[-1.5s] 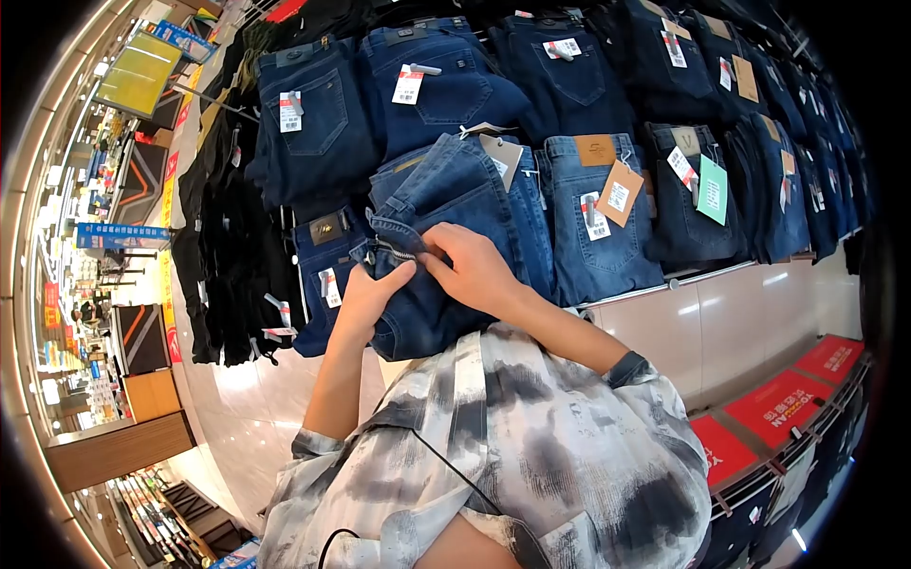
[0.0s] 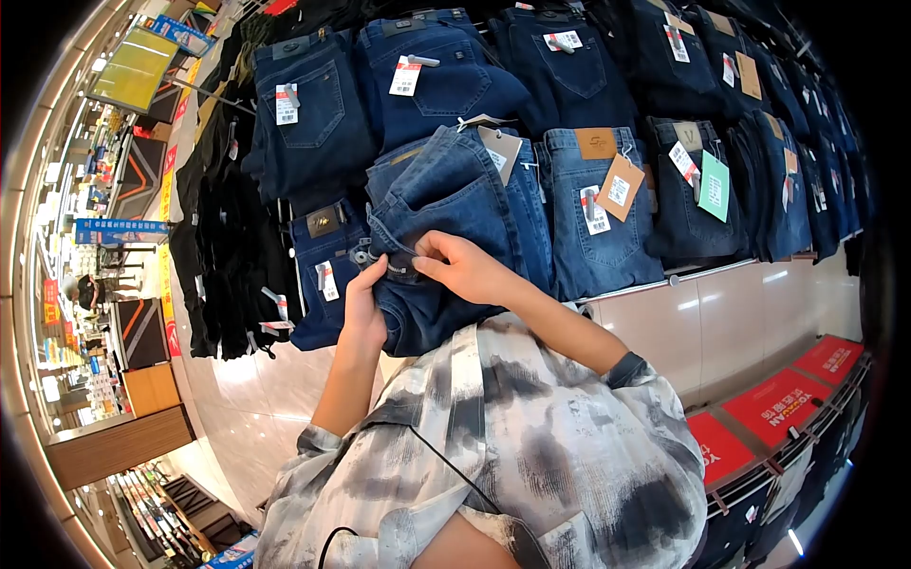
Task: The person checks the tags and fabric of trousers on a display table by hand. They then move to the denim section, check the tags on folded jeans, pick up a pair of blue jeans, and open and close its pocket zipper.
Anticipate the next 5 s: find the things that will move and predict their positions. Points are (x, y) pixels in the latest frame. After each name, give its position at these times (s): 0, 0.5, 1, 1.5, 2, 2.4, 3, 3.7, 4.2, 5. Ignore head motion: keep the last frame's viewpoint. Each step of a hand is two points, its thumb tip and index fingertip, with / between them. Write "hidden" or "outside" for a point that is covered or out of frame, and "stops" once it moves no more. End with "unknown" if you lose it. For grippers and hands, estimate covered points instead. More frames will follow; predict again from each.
left hand: (381, 255)/(400, 249) (370, 249)/(402, 241) (356, 267)/(389, 248) (428, 277)/(419, 255) (422, 262)/(416, 244) (420, 268)/(409, 243) (405, 247)/(415, 251) (432, 271)/(430, 255) (420, 232)/(415, 245) (374, 224)/(370, 250)
right hand: (414, 263)/(421, 262) (430, 254)/(435, 254) (439, 269)/(438, 273) (435, 263)/(442, 260) (437, 259)/(447, 252) (438, 257)/(444, 258) (467, 246)/(471, 247) (435, 267)/(451, 268) (440, 266)/(455, 276) (451, 277)/(460, 282)

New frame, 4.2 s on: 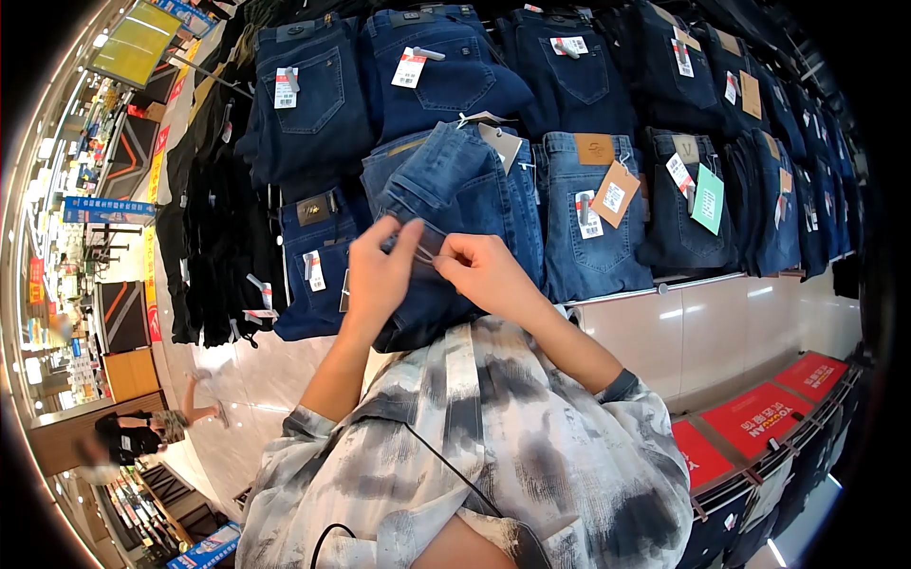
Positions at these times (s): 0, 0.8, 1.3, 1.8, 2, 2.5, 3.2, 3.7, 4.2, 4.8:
blue jeans with gold waist patch: (444, 235) (431, 234) (424, 235) (446, 230) (447, 226) (449, 229) (444, 226) stops
left hand: (418, 225)/(411, 237) (373, 214)/(366, 240) (364, 216)/(359, 246) (415, 264)/(418, 250) (425, 288)/(417, 254) (409, 276)/(417, 264) (393, 253)/(375, 244) (401, 258)/(396, 258) (395, 250)/(394, 248) (358, 217)/(355, 221)
right hand: (436, 261)/(450, 271) (448, 272)/(456, 278) (454, 261)/(458, 272) (436, 256)/(436, 269) (432, 254)/(433, 268) (435, 264)/(443, 275) (407, 267)/(415, 262) (411, 266)/(422, 254) (404, 273)/(429, 267) (416, 282)/(450, 275)

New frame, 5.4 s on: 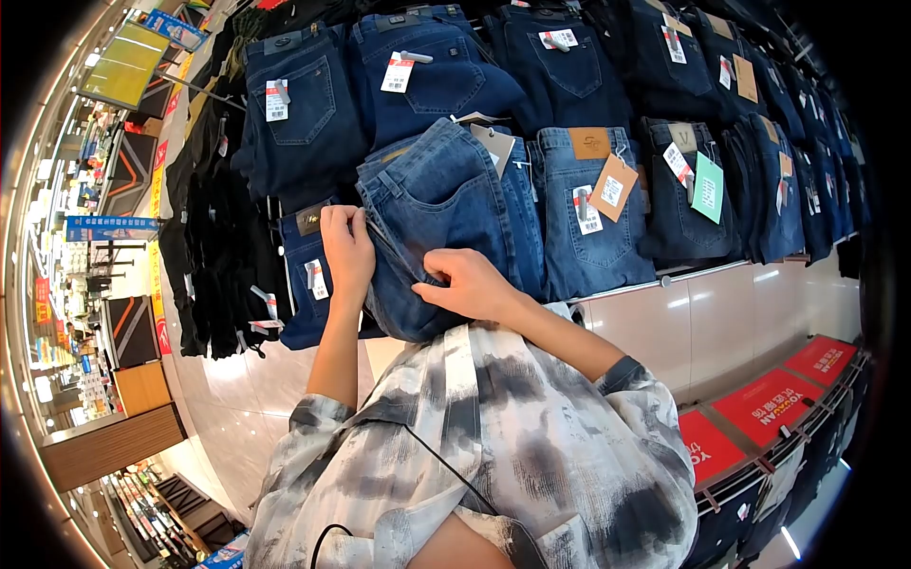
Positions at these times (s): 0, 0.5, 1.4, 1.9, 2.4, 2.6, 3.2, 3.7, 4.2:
blue jeans with gold waist patch: (438, 229) (431, 231) (373, 248) (457, 227) (443, 228) (437, 229) (432, 235) (421, 241) (424, 240)
left hand: (360, 211)/(356, 216) (330, 291)/(329, 297) (256, 281)/(251, 273) (447, 171)/(418, 139) (405, 275)/(359, 255) (411, 297)/(390, 286) (377, 317)/(373, 320) (369, 324)/(366, 306) (378, 333)/(384, 319)
right hand: (421, 289)/(450, 278) (444, 264)/(455, 255) (388, 279)/(380, 224) (487, 205)/(466, 204) (474, 169)/(468, 162) (470, 167)/(468, 161) (474, 163)/(482, 162) (442, 284)/(424, 243) (443, 309)/(429, 278)

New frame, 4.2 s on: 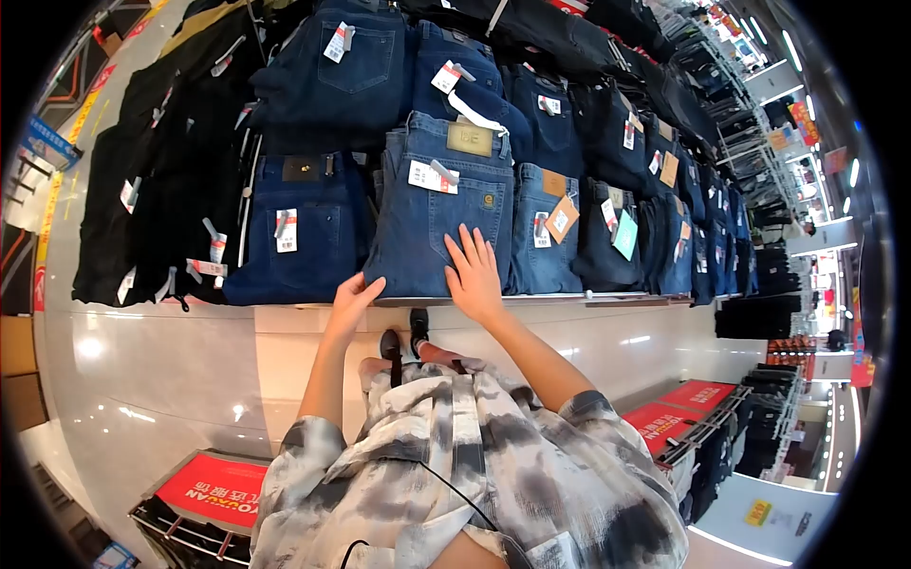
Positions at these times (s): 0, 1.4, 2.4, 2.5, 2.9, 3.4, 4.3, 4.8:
light blue jeans with brown patch and brown tag: (547, 230) (547, 230) (547, 230) (547, 230) (547, 230) (545, 228) (541, 253) (562, 242)
left hand: (384, 282)/(385, 273) (579, 295)/(581, 279) (557, 235)/(544, 214) (556, 236)/(543, 214) (555, 235)/(541, 214) (546, 228)/(537, 217) (550, 222)/(542, 225) (576, 227)/(565, 227)
right hand: (451, 270)/(449, 239) (611, 371)/(608, 365) (598, 313)/(591, 307) (593, 289)/(588, 277) (571, 202)/(572, 199) (565, 202)/(565, 200) (557, 254)/(555, 240) (575, 225)/(572, 197)

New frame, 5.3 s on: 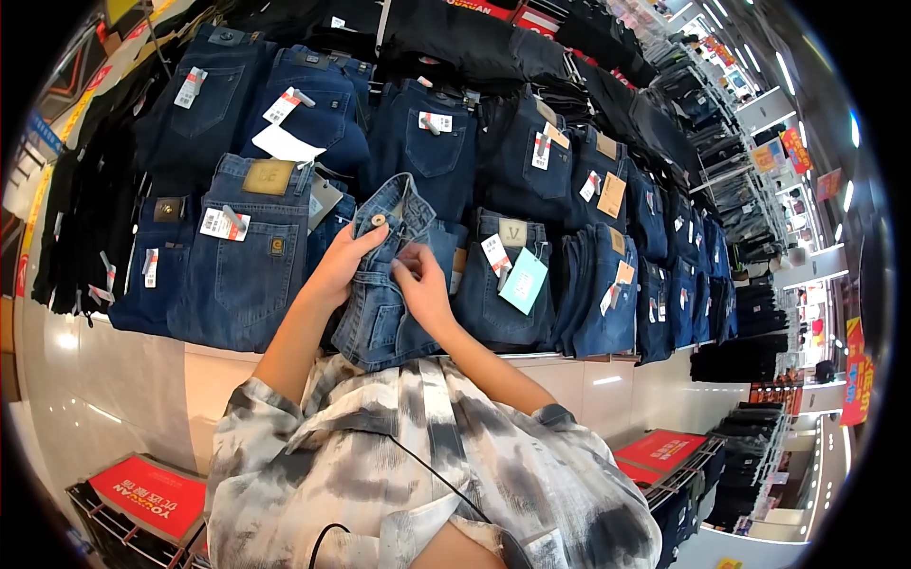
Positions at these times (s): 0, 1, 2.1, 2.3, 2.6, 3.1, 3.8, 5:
light blue jeans with brown patch and brown tag: (387, 279) (373, 294) (377, 300) (378, 300) (377, 296) stops
left hand: (384, 226)/(388, 224) (342, 253)/(345, 247) (389, 288)/(394, 287) (381, 283)/(388, 286) (378, 282)/(387, 285) (396, 287)/(398, 288) (390, 287)/(395, 288) (389, 280)/(399, 282)
right hand: (391, 264)/(399, 256) (427, 277)/(422, 275) (405, 287)/(406, 284) (403, 285)/(404, 284) (399, 285)/(403, 284) (406, 290)/(411, 288) (402, 285)/(411, 287) (406, 275)/(412, 291)

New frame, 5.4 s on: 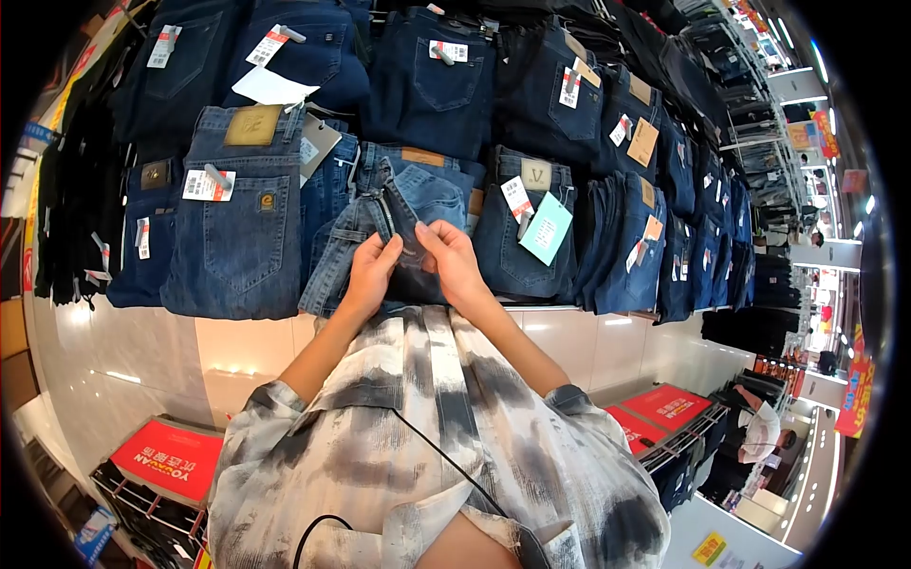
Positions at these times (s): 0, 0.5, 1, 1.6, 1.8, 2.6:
light blue jeans with brown patch and brown tag: (382, 245) (382, 245) (381, 251) (394, 258) stops
left hand: (395, 236)/(406, 240) (413, 249)/(417, 260) (435, 301)/(424, 295) (437, 194)/(408, 215) (432, 203)/(416, 214) (426, 195)/(420, 207)
right hand: (420, 225)/(425, 245) (436, 220)/(449, 221) (404, 239)/(418, 239) (421, 219)/(431, 218) (424, 232)/(432, 225) (426, 244)/(437, 235)

